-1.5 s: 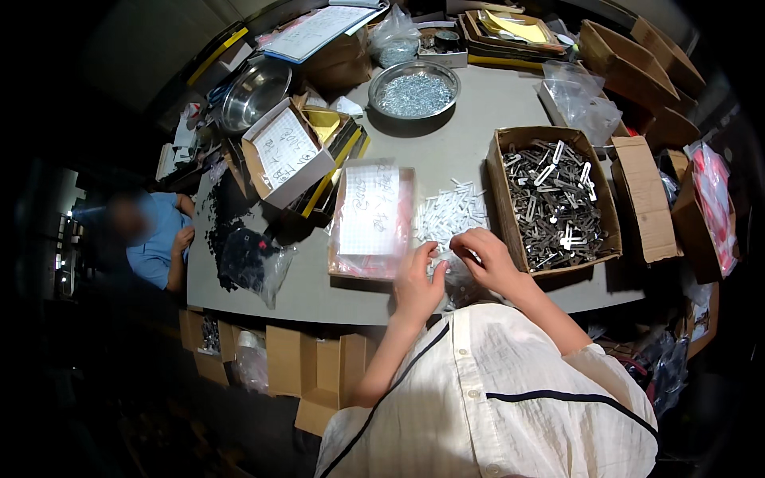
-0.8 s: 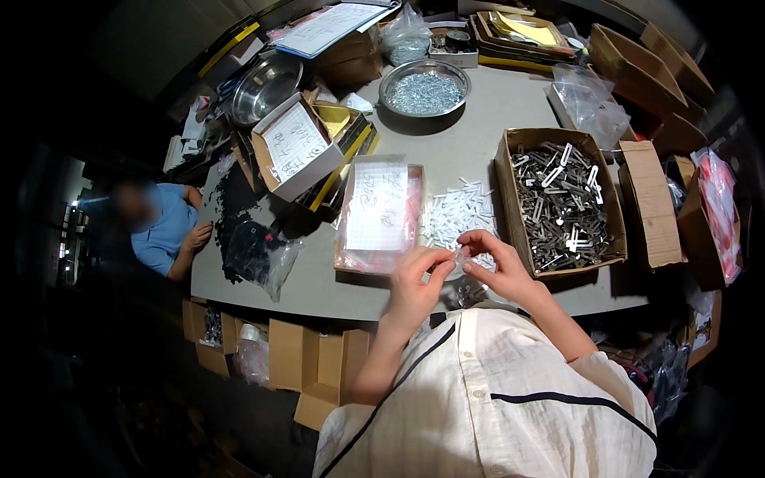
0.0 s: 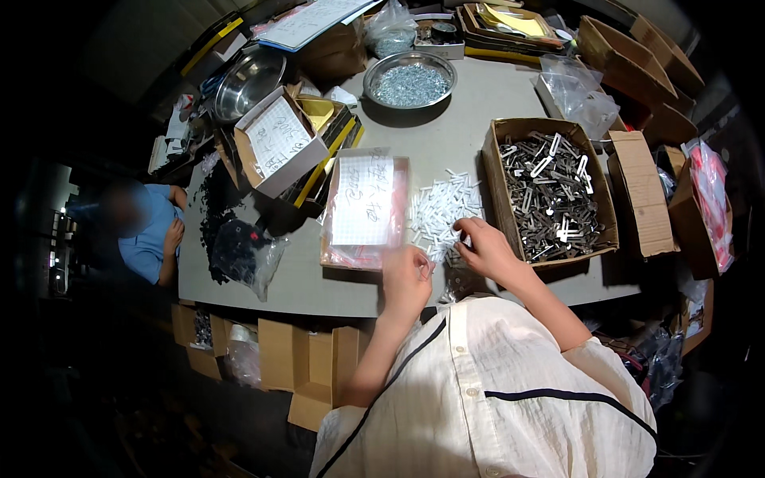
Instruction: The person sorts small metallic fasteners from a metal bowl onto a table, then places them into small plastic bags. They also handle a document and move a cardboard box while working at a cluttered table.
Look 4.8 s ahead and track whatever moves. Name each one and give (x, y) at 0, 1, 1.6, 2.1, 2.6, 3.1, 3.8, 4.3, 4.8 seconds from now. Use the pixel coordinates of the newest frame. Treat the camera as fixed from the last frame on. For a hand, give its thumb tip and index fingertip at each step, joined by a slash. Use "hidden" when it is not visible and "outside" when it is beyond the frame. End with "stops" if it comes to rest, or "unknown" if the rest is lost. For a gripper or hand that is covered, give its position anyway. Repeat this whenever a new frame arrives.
small clear zip bag: (424, 264) (438, 256) (463, 252) (428, 219) (430, 218) (430, 214) (431, 216) (429, 217) (436, 217)
small white plastic pins: (459, 233) (468, 224) (474, 248) hidden hidden hidden hidden hidden hidden
left hand: (430, 267)/(423, 261) (450, 257)/(444, 252) (477, 253)/(472, 242) (447, 247)/(441, 238) (448, 249)/(444, 242) (445, 247)/(441, 239) (443, 247)/(441, 239) (442, 248)/(440, 240) (451, 251)/(451, 242)
right hand: (460, 247)/(457, 233) (471, 234)/(470, 221) (480, 255)/(467, 244) (507, 203)/(506, 186) (552, 205)/(552, 199) (544, 185)/(536, 177) (539, 184)/(537, 175) (538, 174)/(537, 170) (537, 193)/(540, 189)

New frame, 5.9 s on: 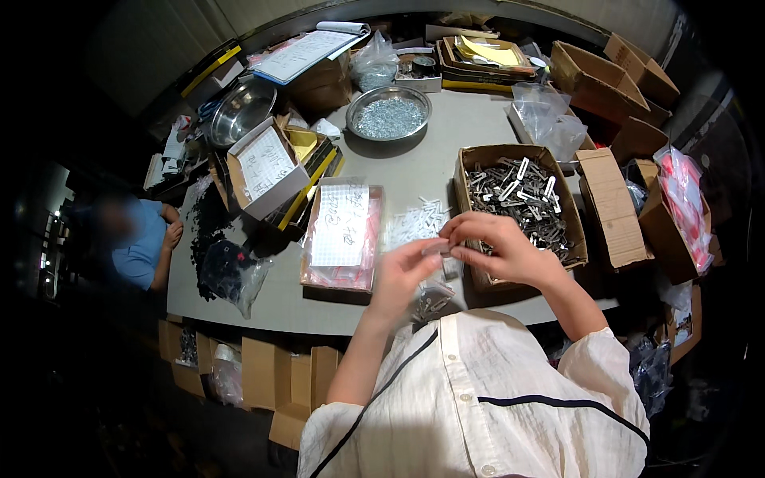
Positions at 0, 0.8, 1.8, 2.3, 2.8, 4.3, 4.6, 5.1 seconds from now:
small clear zip bag: (435, 255) (403, 276) (304, 363) hidden hidden hidden hidden hidden
small clear zip bag with metal parts: (434, 301) (434, 301) (434, 303) (422, 287) (442, 254) (437, 284) (444, 290) (452, 290)
left hand: (440, 261)/(443, 244) (393, 280)/(391, 276) (286, 361)/(282, 356) (423, 303)/(414, 280) (448, 282)/(452, 276) (425, 267)/(417, 271) (438, 271)/(435, 280) (435, 279)/(438, 286)
right hand: (458, 256)/(455, 246) (408, 283)/(413, 274) (458, 291)/(460, 283) (440, 282)/(441, 277) (453, 259)/(451, 254) (450, 286)/(455, 282) (449, 288)/(449, 286) (460, 271)/(456, 279)

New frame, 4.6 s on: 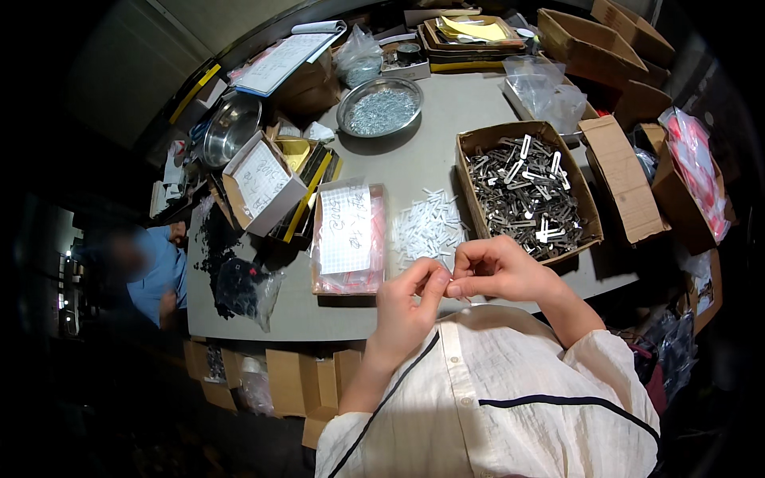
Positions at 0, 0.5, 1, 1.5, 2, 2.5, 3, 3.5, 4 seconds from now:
small clear zip bag with metal parts: (454, 290) (461, 291) (469, 298) (466, 301) (461, 293) (462, 285) (457, 289) (437, 291) (435, 286)
left hand: (445, 272)/(444, 281) (442, 281)/(447, 288) (446, 287)/(456, 288) (440, 283)/(439, 267) (439, 282)/(436, 280) (438, 277)/(437, 276) (438, 282)/(436, 278) (416, 281)/(413, 280) (402, 278)/(404, 276)
right hand: (458, 287)/(459, 284) (468, 271)/(464, 279) (473, 273)/(464, 287) (473, 285)/(471, 297) (469, 274)/(465, 279) (454, 288)/(455, 275) (458, 290)/(462, 281) (468, 285)/(468, 278) (469, 280)/(471, 274)

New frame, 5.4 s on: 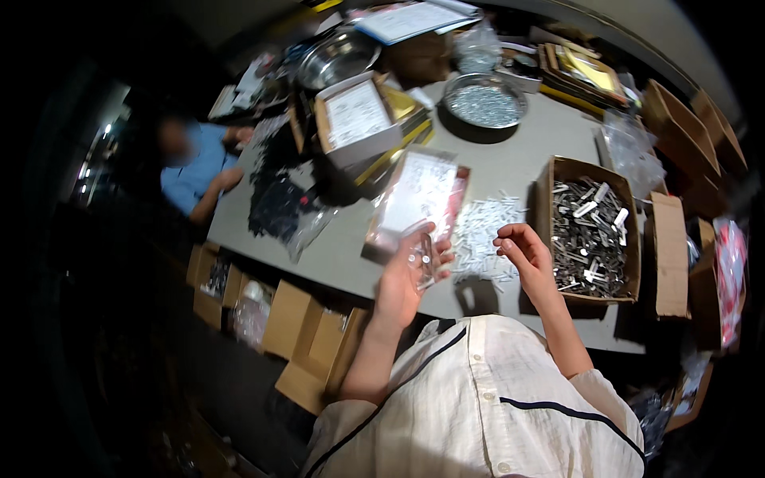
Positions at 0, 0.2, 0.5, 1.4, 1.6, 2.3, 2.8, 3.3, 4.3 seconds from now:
small clear zip bag with metal parts: (422, 261) (356, 277) (323, 309) (339, 320) (339, 320) (339, 320) (339, 320) (339, 320) hidden
empty clear zip bag: hidden hidden hidden hidden hidden (478, 250) (513, 237) (503, 251) (508, 236)
left hand: (403, 237)/(431, 228) (332, 270)/(350, 251) (302, 306)/(311, 294) (320, 433)/(308, 424) (320, 463)/(329, 445) (408, 438)/(447, 430) (503, 244)/(505, 240) (499, 239)/(501, 234) (505, 242)/(507, 219)
right hand: (505, 243)/(501, 234) (449, 248)/(447, 235) (428, 248)/(439, 235) (436, 248)/(433, 225) (434, 252)/(430, 240) (502, 237)/(497, 237) (541, 238)/(535, 230) (509, 259)/(511, 254) (524, 269)/(512, 242)

